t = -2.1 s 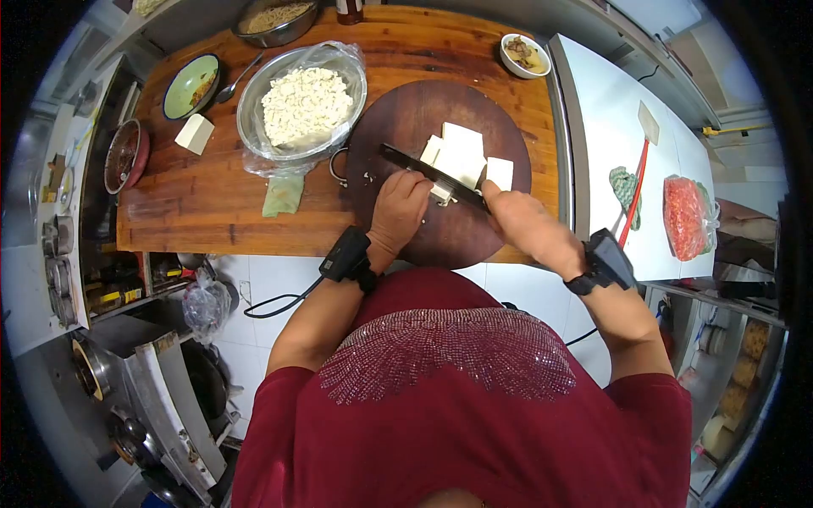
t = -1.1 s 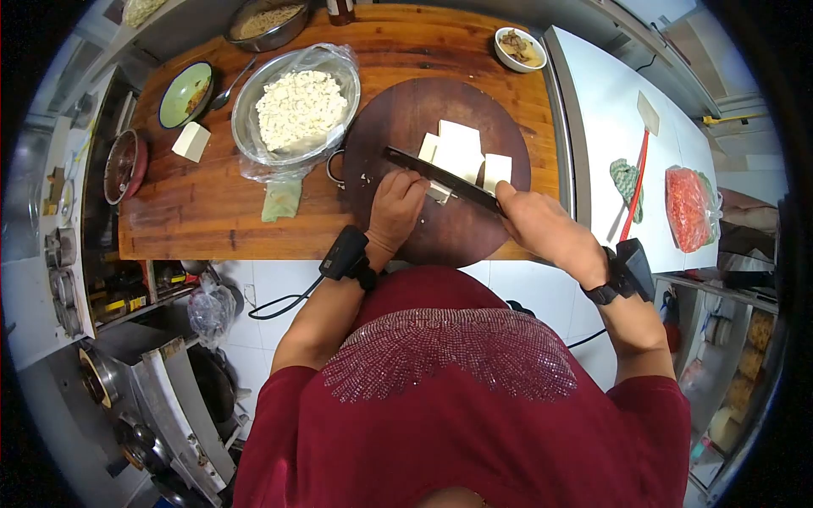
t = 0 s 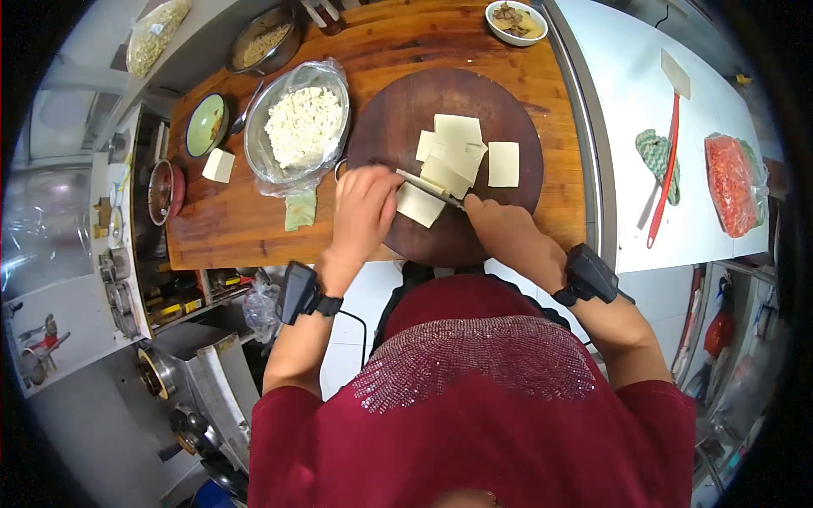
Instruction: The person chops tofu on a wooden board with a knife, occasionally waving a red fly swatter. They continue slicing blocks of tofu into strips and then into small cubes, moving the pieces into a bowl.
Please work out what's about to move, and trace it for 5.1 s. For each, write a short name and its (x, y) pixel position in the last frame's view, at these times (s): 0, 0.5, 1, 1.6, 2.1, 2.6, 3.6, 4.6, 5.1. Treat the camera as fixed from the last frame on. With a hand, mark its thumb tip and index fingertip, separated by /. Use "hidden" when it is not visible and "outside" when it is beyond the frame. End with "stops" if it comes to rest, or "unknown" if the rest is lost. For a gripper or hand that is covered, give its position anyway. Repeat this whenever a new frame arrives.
cleaver with wooden handle: (432, 190) (431, 207) (470, 268) (557, 182) (552, 174) stops
stack of tofu slices: (418, 204) (418, 204) (418, 204) (418, 204) (425, 213) (422, 212) (434, 210) (432, 217) (433, 217)
left hand: (394, 195)/(400, 179) (422, 188)/(421, 176) (410, 207)/(419, 202) (437, 183)/(450, 168) (407, 220)/(417, 205) (409, 223)/(434, 199) (421, 229)/(426, 198) (421, 207)/(429, 200) (427, 215)/(438, 198)
right hand: (482, 218)/(479, 210) (477, 236)/(473, 226) (528, 317)/(523, 307) (544, 213)/(550, 217) (534, 201)/(541, 201) stops

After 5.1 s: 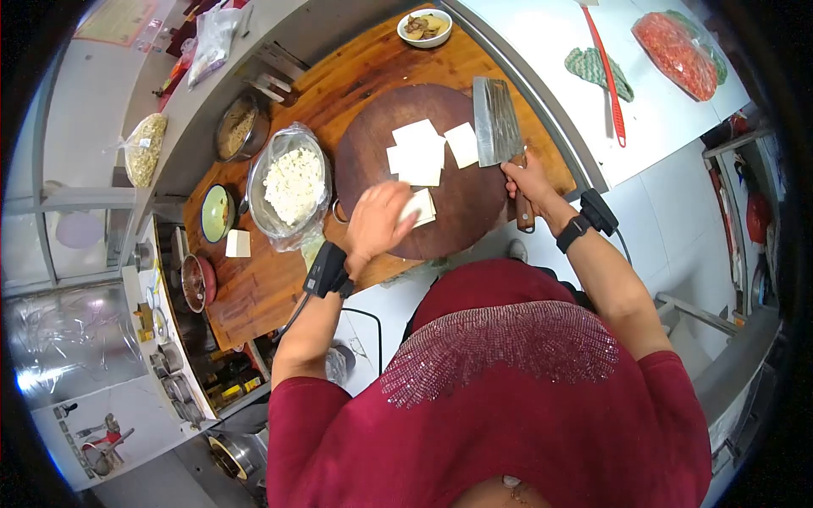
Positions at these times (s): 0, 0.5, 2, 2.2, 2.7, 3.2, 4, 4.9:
cleaver with wooden handle: (500, 133) (501, 132) (500, 132) (504, 126) (557, 168) (573, 180) (580, 186) (585, 187)
pile of tofu slices: (417, 151) (417, 151) (417, 151) (417, 151) (415, 149) (422, 151) (437, 146) (418, 159)
left hand: (409, 210)/(412, 191) (412, 175)/(413, 169) (407, 173)/(402, 145) (405, 175)/(402, 145) (401, 163)/(392, 143) (419, 130)/(414, 123) (438, 154)/(446, 127) (455, 146)/(471, 131)
right hand: (502, 164)/(507, 160) (502, 164)/(507, 161) (504, 165)/(508, 161) (515, 169)/(520, 163) (560, 216)/(569, 215) (573, 227)/(581, 226) (577, 233)/(585, 230) (582, 238)/(588, 231)

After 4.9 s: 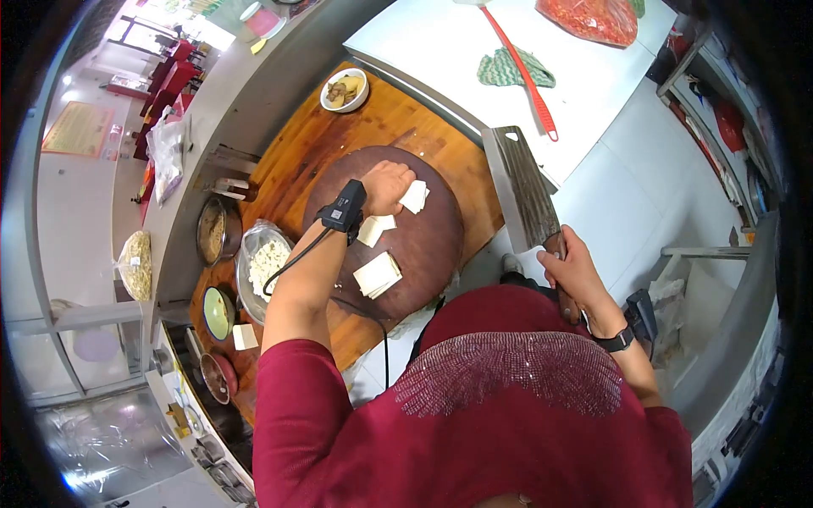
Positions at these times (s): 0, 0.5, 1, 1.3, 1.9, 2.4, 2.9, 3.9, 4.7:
cleaver with wooden handle: (526, 201) (518, 201) (508, 205) (511, 203) (491, 203) (504, 197) (495, 197) (506, 201) (500, 191)
pile of tofu slices: (376, 229) (376, 229) (376, 229) (376, 229) (373, 219) (373, 215) (381, 216) (380, 211) (376, 181)
left hand: (399, 202)/(409, 183) (391, 192)/(390, 170) (374, 190)/(372, 170) (363, 186)/(355, 163) (357, 230)/(360, 212) (366, 222)/(362, 208) (377, 237)/(374, 206) (369, 227)/(370, 202) (375, 194)/(375, 157)
right hand: (537, 253)/(543, 242) (532, 252)/(544, 246) (525, 256)/(533, 244) (527, 256)/(535, 245) (516, 251)/(522, 240) (525, 245)/(531, 233) (517, 244)/(524, 233) (524, 250)/(531, 238) (523, 242)/(529, 230)

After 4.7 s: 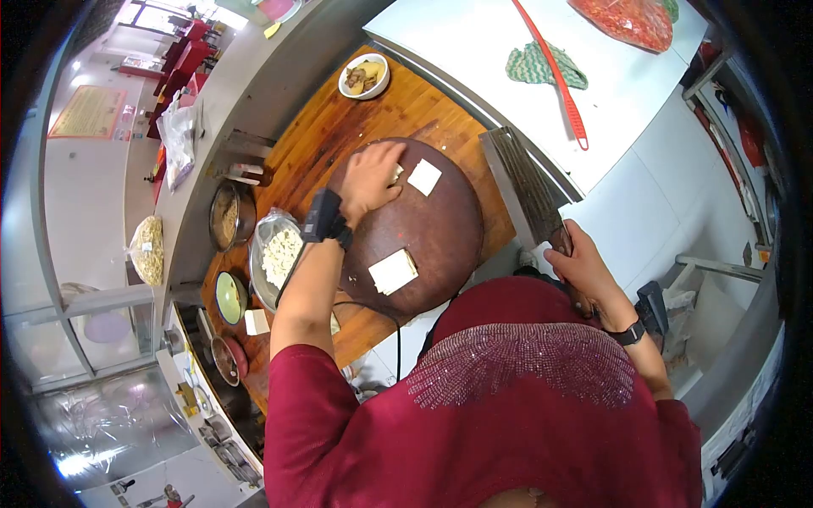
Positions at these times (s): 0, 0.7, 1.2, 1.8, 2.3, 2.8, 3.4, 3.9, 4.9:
cleaver with wooden handle: (525, 198) (516, 187) (467, 185) (459, 194) (452, 202) (431, 217) (439, 203) (379, 239) (374, 253)
stack of tofu slices: (393, 271) (393, 271) (393, 271) (393, 271) (393, 271) (393, 271) (397, 254) (386, 258) (389, 255)
pile of tofu slices: (395, 174) (373, 176) stops
single square tofu slice: (424, 177) (420, 175) (370, 197) (169, 312) (280, 426) hidden hidden hidden hidden
left hand: (394, 189)/(396, 150) (416, 174)/(418, 167) outside (160, 326)/(155, 304) (254, 416)/(267, 413) (386, 322)/(348, 287) (375, 272)/(381, 246) (388, 280)/(376, 271) (380, 274)/(373, 263)
right hand: (543, 254)/(551, 240) (543, 231)/(542, 207) (509, 227)/(499, 196) (469, 236)/(468, 216) (487, 243)/(485, 222) (474, 252)/(473, 237) (478, 247)/(478, 230) (427, 244)/(424, 228) (416, 246)/(414, 236)

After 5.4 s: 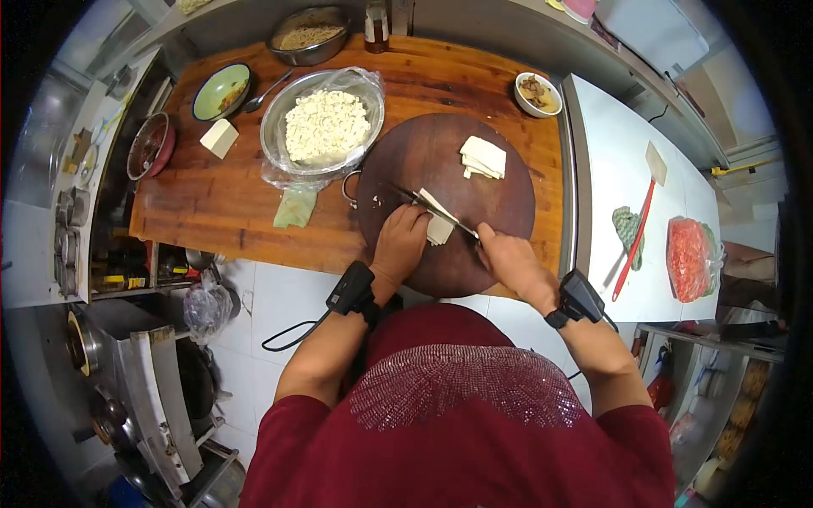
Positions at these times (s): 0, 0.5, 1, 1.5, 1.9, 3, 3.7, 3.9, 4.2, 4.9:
cleaver with wooden handle: (440, 213) (437, 216) (445, 221) (442, 221) (433, 217) (440, 228) (454, 226) (455, 248) (470, 251) (464, 296)
stack of tofu slices: (436, 222) (437, 227) (437, 226) (438, 220) (436, 221) (438, 219) (441, 215) (452, 219) (457, 220) (456, 232)
left hand: (424, 229)/(429, 215) (424, 231)/(428, 218) (420, 233)/(426, 221) (419, 234)/(423, 224) (419, 234)/(424, 225) (418, 232)/(417, 230) (418, 235)/(422, 223) (425, 219)/(431, 203) (448, 242)/(470, 202) (439, 242)/(477, 208)
right hand: (485, 244)/(489, 240) (484, 246)/(488, 242) (488, 252)/(496, 242) (489, 252)/(496, 240) (479, 248)/(485, 241) (486, 257)/(494, 244) (494, 268)/(496, 252) (497, 287)/(493, 270) (496, 289)/(490, 272) (512, 349)/(509, 335)

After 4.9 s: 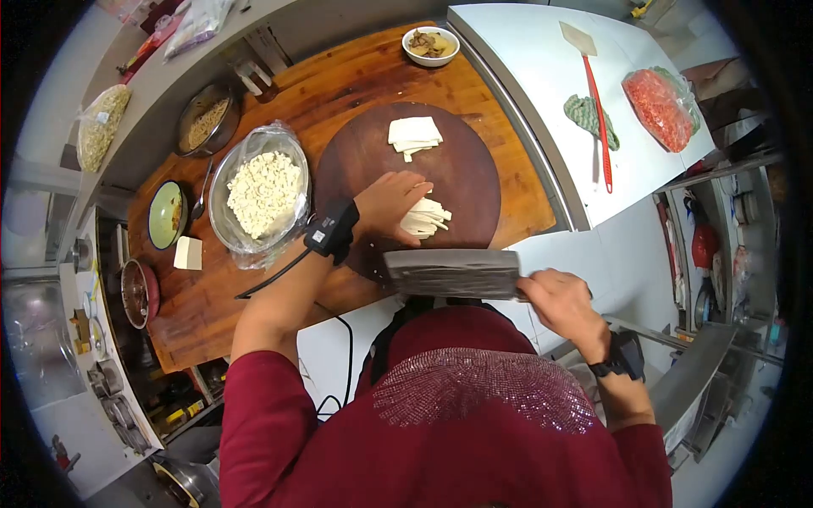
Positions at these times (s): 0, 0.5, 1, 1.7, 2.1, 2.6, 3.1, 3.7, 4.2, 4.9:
cleaver with wooden handle: (460, 274) (486, 183) (470, 181) (424, 188) (419, 190) (414, 191) (411, 196) (409, 197) (411, 205) (405, 214)
stack of tofu slices: (426, 217) (421, 212) (413, 206) (426, 214) (425, 218) (425, 216) (424, 219) (423, 218) (420, 222) (416, 223)
left hand: (415, 236)/(430, 186) (418, 229)/(412, 186) (419, 226)/(395, 197) (417, 206)/(410, 200) (414, 204)/(405, 196) (408, 204)/(399, 202) (406, 208)/(400, 202) (404, 207)/(398, 202) (400, 211)/(394, 207) (395, 215)/(390, 213)
right hand: (532, 298)/(521, 287) (522, 246)/(528, 226) (511, 227)/(510, 203) (476, 226)/(453, 191) (478, 231)/(450, 196) (474, 230)/(446, 195) (474, 230)/(442, 197) (480, 236)/(444, 203) (486, 244)/(445, 212) (474, 250)/(437, 221)

